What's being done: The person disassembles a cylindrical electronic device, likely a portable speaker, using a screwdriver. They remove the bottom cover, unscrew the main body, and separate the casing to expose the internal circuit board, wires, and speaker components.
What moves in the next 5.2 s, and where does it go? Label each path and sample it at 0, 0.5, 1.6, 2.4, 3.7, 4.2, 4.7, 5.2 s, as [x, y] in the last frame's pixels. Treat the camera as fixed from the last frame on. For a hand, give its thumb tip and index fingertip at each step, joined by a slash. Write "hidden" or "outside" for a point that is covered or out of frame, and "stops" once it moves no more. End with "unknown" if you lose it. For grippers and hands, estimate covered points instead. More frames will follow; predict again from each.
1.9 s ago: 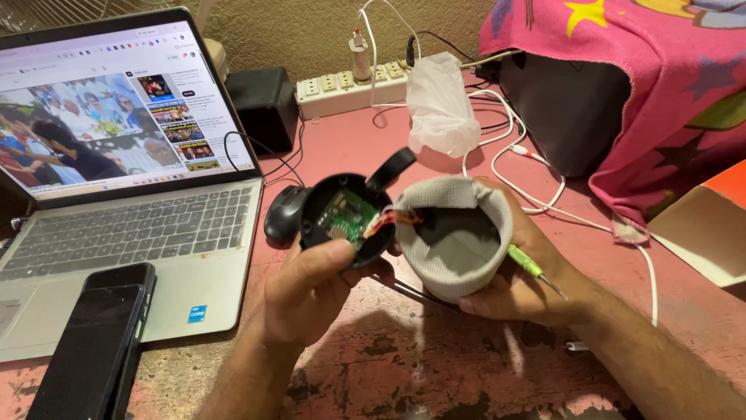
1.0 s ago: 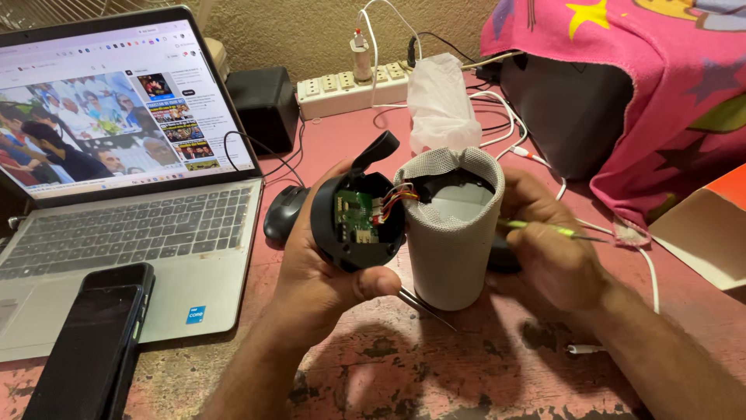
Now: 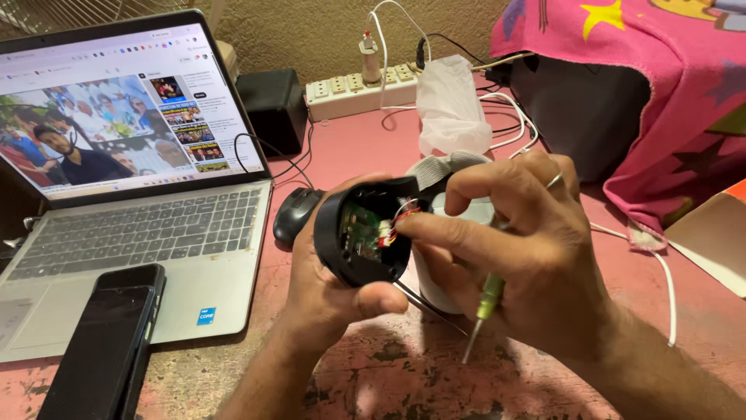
black end cap with circuit board: [362, 236] [368, 246] [371, 255] [371, 245] [359, 218] [370, 221] [382, 236] [401, 257]
green screwdriver: [491, 292] [500, 274] [488, 293] [465, 294] [523, 222] stops
white charging cable: [618, 234] [618, 234] [618, 234] [618, 234] [618, 234] [614, 220] [563, 189] [560, 225]
left hand: [394, 309]/[381, 181] [432, 310]/[357, 191] [433, 328]/[369, 199] [427, 300]/[376, 189] [331, 234]/[345, 172] [344, 254]/[367, 173] [403, 278]/[368, 225] [419, 294]/[372, 251]
right hand: [423, 248]/[409, 223] [421, 240]/[422, 205] [417, 268]/[407, 235] [408, 255]/[401, 226] [568, 167]/[569, 138] [608, 348]/[600, 334] [492, 263]/[499, 226] [457, 300]/[461, 286]

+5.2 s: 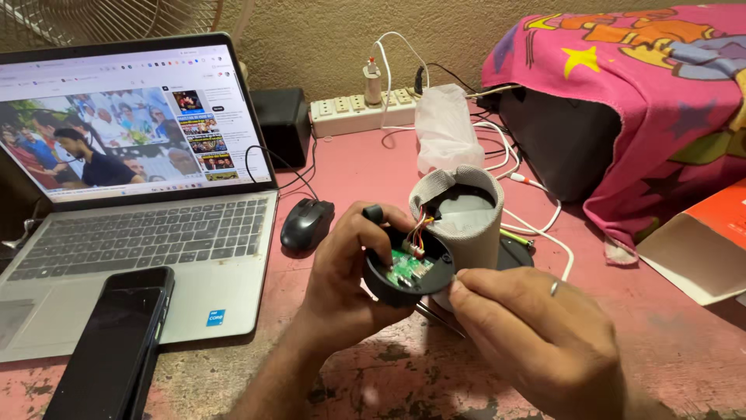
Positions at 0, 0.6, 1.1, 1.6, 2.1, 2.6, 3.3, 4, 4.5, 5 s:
black end cap with circuit board: [409, 265] [417, 273] [408, 269] [405, 270] [424, 263] [418, 272] [400, 264] [413, 304] [426, 293] [426, 292]
left hand: [423, 299]/[385, 258] [442, 293]/[414, 263] [433, 284]/[383, 226] [434, 323]/[384, 218] [395, 307]/[380, 213] [438, 337]/[388, 217] [407, 294]/[336, 174] [350, 226]/[427, 195] [450, 282]/[436, 180] [466, 299]/[443, 220]
right hand: [459, 302]/[465, 288] [461, 296]/[472, 286] [456, 287]/[474, 271] [447, 315]/[450, 266] [456, 298]/[460, 253] [451, 303]/[458, 264] [455, 282]/[493, 184] [456, 307]/[450, 249] [452, 301]/[450, 232] [458, 297]/[458, 242]

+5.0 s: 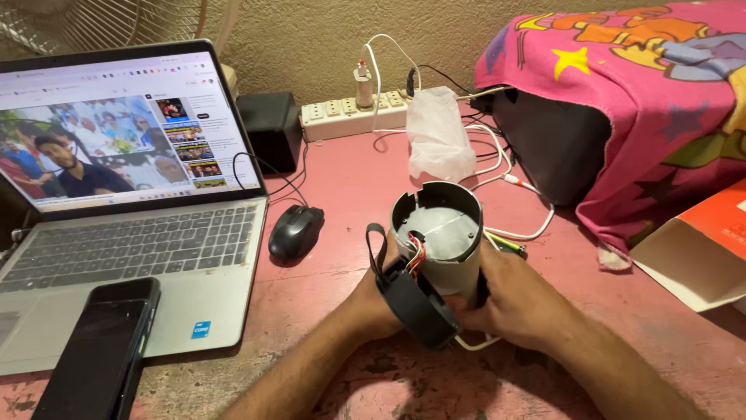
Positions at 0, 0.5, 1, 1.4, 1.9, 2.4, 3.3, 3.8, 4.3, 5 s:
olive cylindrical speaker body: [439, 239] [440, 241] [439, 240] [451, 245] [443, 250] [471, 241] [366, 218] [374, 228] [347, 243] [344, 253]
black end cap with circuit board: [417, 303] [426, 313] [417, 299] [445, 335] [456, 345] [512, 332] [479, 282] [447, 288] [448, 275] [431, 317]
grey fabric sleeve: [449, 274] [450, 279] [450, 284] [409, 250] [381, 225] [334, 212] [281, 226] stops
green screwdriver: [504, 241] [504, 241] [504, 241] [504, 241] [504, 241] [504, 241] [504, 241] [504, 241] [504, 241] [489, 237]
left hand: [456, 311]/[434, 228] [452, 310]/[421, 207] [463, 303]/[459, 255] [456, 282]/[431, 203] [456, 269]/[455, 222] [306, 214]/[315, 182] [304, 212]/[336, 185] [316, 207]/[352, 203] [292, 216]/[332, 204] [290, 217]/[340, 216]
right hand: [450, 307]/[450, 250] [452, 304]/[458, 223] [451, 313]/[455, 239] [476, 327]/[482, 193] [455, 299]/[466, 233] [506, 280]/[533, 223] [487, 328]/[468, 235] [460, 310]/[450, 269] [473, 300]/[465, 290] [522, 248]/[527, 229]

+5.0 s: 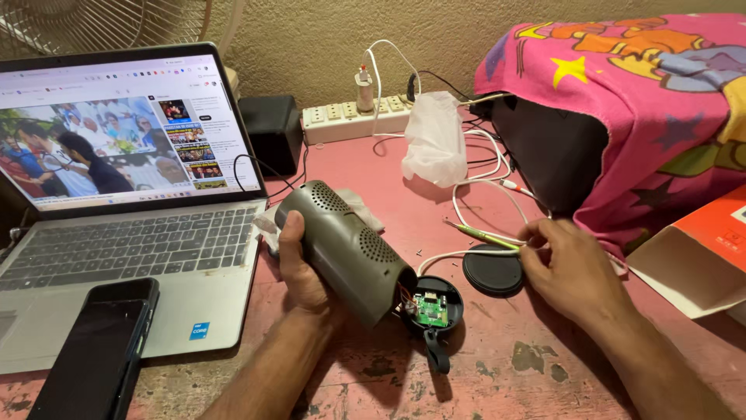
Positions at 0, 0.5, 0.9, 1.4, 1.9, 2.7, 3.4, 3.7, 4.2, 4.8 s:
olive cylindrical speaker body: [345, 251] [357, 253] [377, 246] [382, 248] [378, 249] [368, 245] [371, 247] [369, 248] [369, 250] [367, 253]
green screwdriver: [490, 238] [550, 224] [533, 230] [463, 265] [437, 268] [436, 264] [428, 264] [432, 263] [423, 265] [427, 276]
left hand: [292, 214]/[341, 214] [314, 223]/[343, 206] [354, 217]/[360, 208] [359, 219]/[355, 203] [369, 223]/[365, 207] [362, 219]/[363, 200] [348, 219]/[388, 203] [339, 221]/[384, 206] [315, 217]/[383, 209] [307, 218]/[359, 210]
right hand: [521, 249]/[527, 231] [585, 197]/[607, 168] [577, 200]/[576, 185] [490, 255]/[499, 245] [444, 275]/[470, 269] [432, 276]/[448, 251] [443, 266]/[449, 248] [450, 266]/[446, 252] [448, 269]/[445, 251] [443, 288]/[455, 263]

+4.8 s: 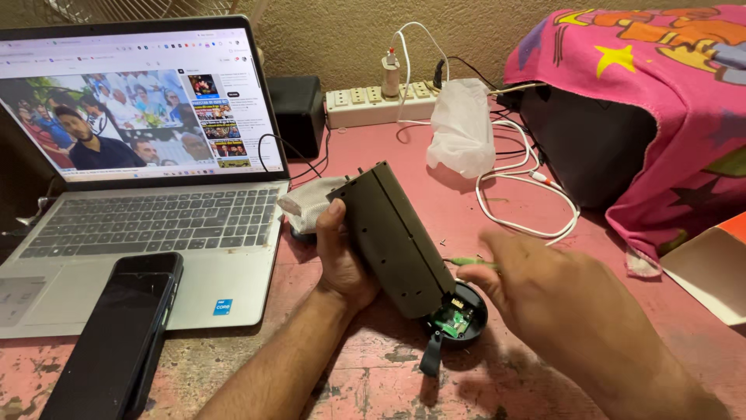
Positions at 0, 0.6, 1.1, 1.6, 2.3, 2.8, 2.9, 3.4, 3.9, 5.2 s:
green screwdriver: [473, 262] [489, 257] [454, 250] [450, 242] [450, 236] [450, 234] [464, 233] [451, 235] [452, 235] [444, 251]
left hand: [335, 201]/[387, 196] [319, 213]/[397, 202] [333, 213]/[402, 202] [337, 206]/[405, 203] [352, 199]/[406, 206] [351, 198]/[405, 204] [350, 198]/[404, 206] [350, 200]/[401, 205] [350, 198]/[404, 205] [364, 210]/[384, 192]
right hand: [472, 280]/[485, 255] [507, 275]/[508, 247] [479, 275]/[475, 256] [451, 255]/[475, 256] [459, 245]/[477, 223] [455, 241]/[468, 235] [452, 250]/[470, 213] [457, 245]/[467, 235] [458, 247]/[464, 222] [468, 260]/[456, 242]

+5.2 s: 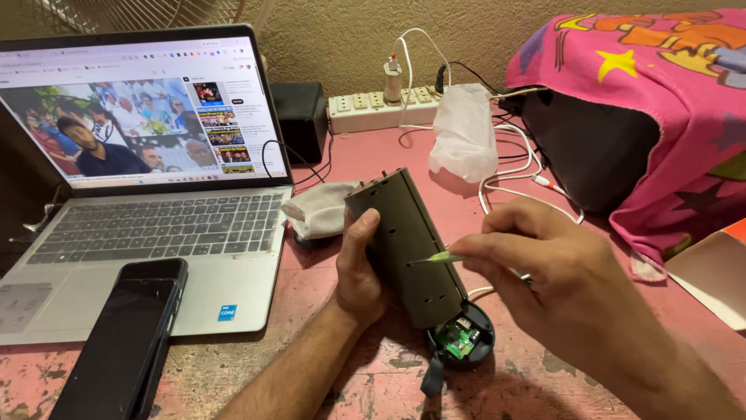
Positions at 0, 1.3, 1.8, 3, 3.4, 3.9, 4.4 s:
olive cylindrical speaker body: [407, 249] [439, 227] [457, 242] stops
black end cap with circuit board: [460, 336] [441, 328] [461, 334] stops
green screwdriver: [449, 257] [492, 213] [488, 206] [495, 219] [496, 231] [497, 230] [487, 231]
left hand: [369, 215]/[389, 197] [421, 182]/[457, 201] [422, 213]/[448, 199] [432, 204]/[432, 196] [440, 207]/[434, 201] stops
right hand: [473, 265]/[461, 248] [487, 220]/[484, 202] [484, 216]/[498, 167] [496, 214]/[501, 200] [489, 239]/[502, 220] [491, 234]/[501, 215] [480, 240]/[492, 219]

